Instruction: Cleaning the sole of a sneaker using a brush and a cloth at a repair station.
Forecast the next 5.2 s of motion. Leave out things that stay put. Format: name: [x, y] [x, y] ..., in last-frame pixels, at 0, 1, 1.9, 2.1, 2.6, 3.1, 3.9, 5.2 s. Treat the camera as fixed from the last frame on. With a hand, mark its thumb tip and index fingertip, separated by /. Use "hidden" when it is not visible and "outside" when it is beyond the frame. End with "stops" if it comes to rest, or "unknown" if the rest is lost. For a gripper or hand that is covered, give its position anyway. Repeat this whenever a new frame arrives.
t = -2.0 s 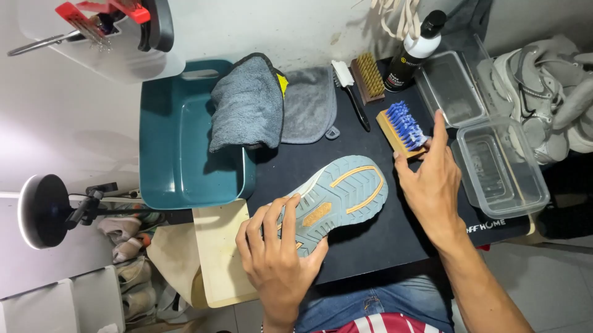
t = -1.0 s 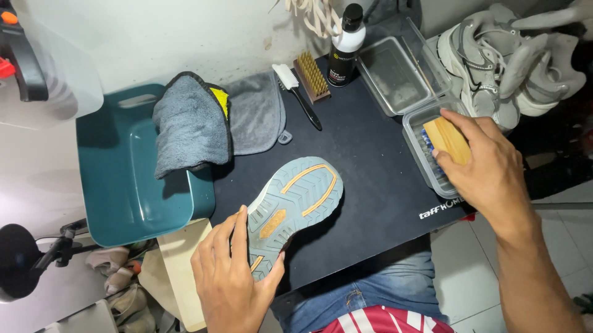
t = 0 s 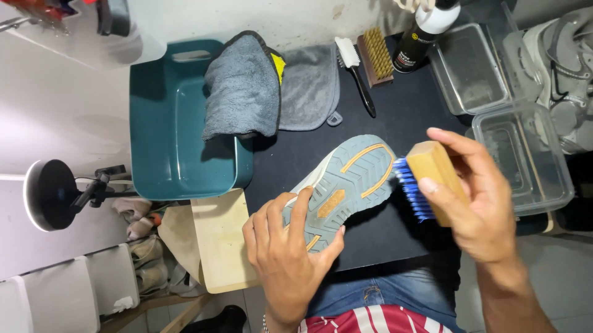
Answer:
gray sneaker with blue-gray and orange sole: [334, 200] [313, 198] [315, 205] [310, 204] [318, 202] [306, 204] [310, 204] [320, 199]
wooden brush with blue bristles: [430, 183] [351, 175] [354, 178] [328, 214] [349, 177] [342, 204] [334, 217] [358, 191]
left hand: [339, 221]/[306, 191] [337, 221]/[291, 197] [334, 241]/[289, 210] [320, 240]/[291, 214] [341, 242]/[295, 217] [322, 252]/[297, 221] [304, 246]/[296, 219] [335, 238]/[293, 213]
right hand: [424, 182]/[434, 134] [332, 183]/[338, 171] [333, 184]/[339, 176] [308, 234]/[311, 220] [327, 193]/[329, 182] [316, 223]/[318, 210] [306, 246]/[308, 236] [334, 212]/[339, 199]

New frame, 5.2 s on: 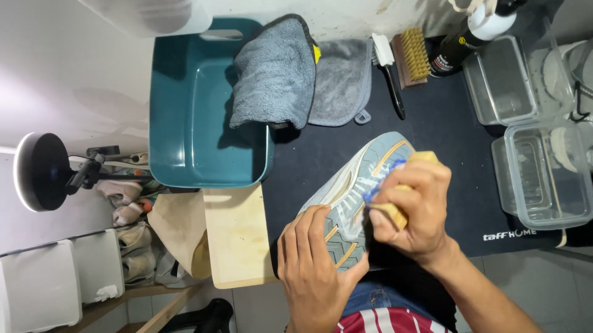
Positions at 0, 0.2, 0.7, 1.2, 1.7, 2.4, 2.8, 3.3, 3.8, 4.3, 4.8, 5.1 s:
wooden brush with blue bristles: [400, 191] [374, 215] [381, 209] [404, 176] [380, 212] [398, 204] [399, 216] [407, 205] [413, 194] [395, 211] [394, 213] [388, 217]
left hand: [363, 239]/[325, 210] [338, 241]/[322, 209] [353, 241]/[330, 215] [370, 242]/[332, 217] [371, 257]/[327, 209] [352, 242]/[320, 204] [360, 238]/[320, 205] [357, 238]/[321, 205] [359, 237]/[320, 204] [355, 248]/[324, 202] [359, 268]/[331, 192] [345, 267]/[343, 170]
right hand: [373, 211]/[377, 199] [341, 243]/[343, 232] [348, 235]/[353, 225] [380, 179]/[382, 173] [351, 237]/[350, 228] [370, 225]/[372, 214] [369, 240]/[369, 229] [378, 227]/[380, 218] [387, 206]/[387, 201] [362, 237]/[363, 227] [364, 237]/[365, 230] [355, 242]/[358, 235]

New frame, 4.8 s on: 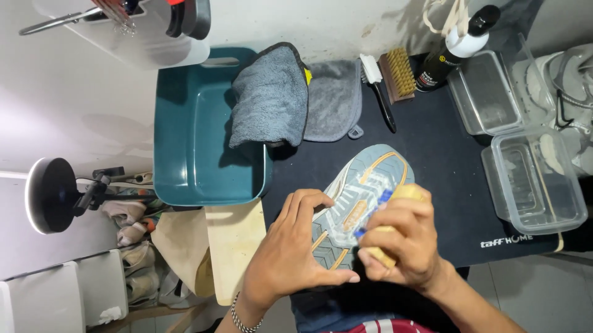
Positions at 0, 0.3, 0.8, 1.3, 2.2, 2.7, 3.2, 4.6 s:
gray sneaker with blue-gray and orange sole: [352, 213] [351, 213] [352, 216] [363, 229] [350, 229] stops
wooden brush with blue bristles: [391, 224] [386, 227] [417, 193] [408, 184] [390, 223] [395, 203] [378, 239] [386, 206]
left hand: [361, 278]/[331, 205] [347, 278]/[341, 184] [352, 229]/[357, 173] [357, 244]/[354, 186] [343, 282]/[369, 201] [343, 276]/[363, 200] [341, 280]/[363, 204] [349, 291]/[361, 189]
right hand: [364, 248]/[365, 241] [356, 253]/[358, 246] [403, 205]/[404, 200] [395, 195]/[393, 192] [369, 260]/[373, 248] [374, 226]/[379, 222] [354, 279]/[362, 267] [362, 228]/[367, 223]

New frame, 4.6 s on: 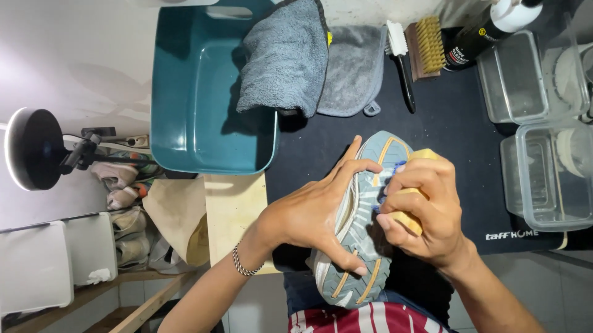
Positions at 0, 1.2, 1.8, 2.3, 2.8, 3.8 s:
wooden brush with blue bristles: [410, 192] [396, 194] [382, 220] [402, 185] [397, 222] [404, 199]
left hand: [360, 277]/[379, 172] [365, 280]/[382, 169] [346, 266]/[379, 161] [362, 274]/[377, 160] [358, 267]/[380, 158] [353, 278]/[379, 160]
right hand: [382, 214]/[385, 209] [369, 225]/[369, 213] [361, 258]/[358, 247] [383, 207]/[381, 203] [371, 261]/[370, 247] [379, 226]/[387, 215]

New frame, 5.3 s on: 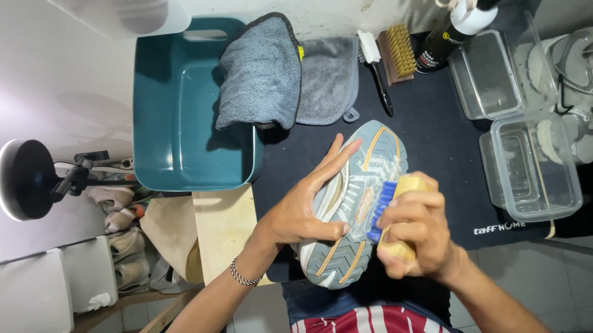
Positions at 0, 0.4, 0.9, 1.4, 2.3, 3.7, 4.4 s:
gray sneaker with blue-gray and orange sole: [357, 205] [358, 207] [357, 204] [358, 206] [360, 206] [357, 195] [358, 191]
wooden brush with blue bristles: [397, 217] [395, 219] [407, 191] [415, 182] [411, 210] [403, 191] [392, 181]
left hand: [343, 228]/[358, 144] [344, 232]/[361, 147] [343, 247]/[358, 143] [350, 250]/[374, 157] [349, 245]/[371, 159] [359, 228]/[349, 164] [367, 220]/[345, 161]
right hand: [385, 248]/[390, 237] [379, 246]/[389, 238] [388, 210]/[394, 203] [399, 192]/[404, 186] [394, 221]/[401, 215] [417, 181]/[418, 184] [395, 163]/[396, 166]

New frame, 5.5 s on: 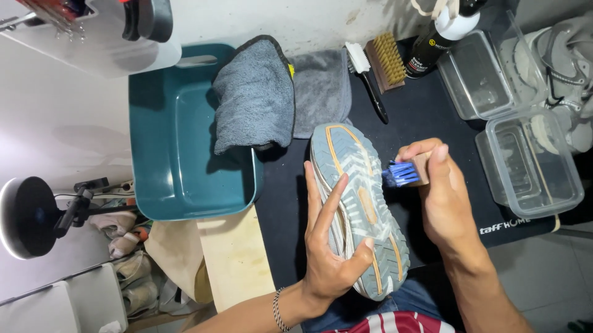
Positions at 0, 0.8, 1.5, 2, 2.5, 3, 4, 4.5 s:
gray sneaker with blue-gray and orange sole: [361, 209] [367, 205] [364, 201] [377, 223] [378, 233] [379, 232] [381, 236] [383, 241]
wooden brush with blue bristles: [411, 172] [397, 185] [433, 193] [465, 190] [411, 188] [420, 196] [421, 209] [417, 213]
left hand: [367, 238]/[344, 177] [374, 233]/[346, 174] [355, 227]/[344, 161] [356, 231]/[375, 160] [349, 255]/[327, 185] [335, 242]/[339, 219] [374, 238]/[361, 213] [376, 244]/[369, 217]
right hand: [444, 147]/[405, 159] [398, 172]/[396, 183] [445, 158]/[424, 172] [478, 202]/[477, 162] [400, 200]/[390, 155] [409, 197]/[406, 156] [433, 266]/[410, 205] [426, 264]/[398, 199]

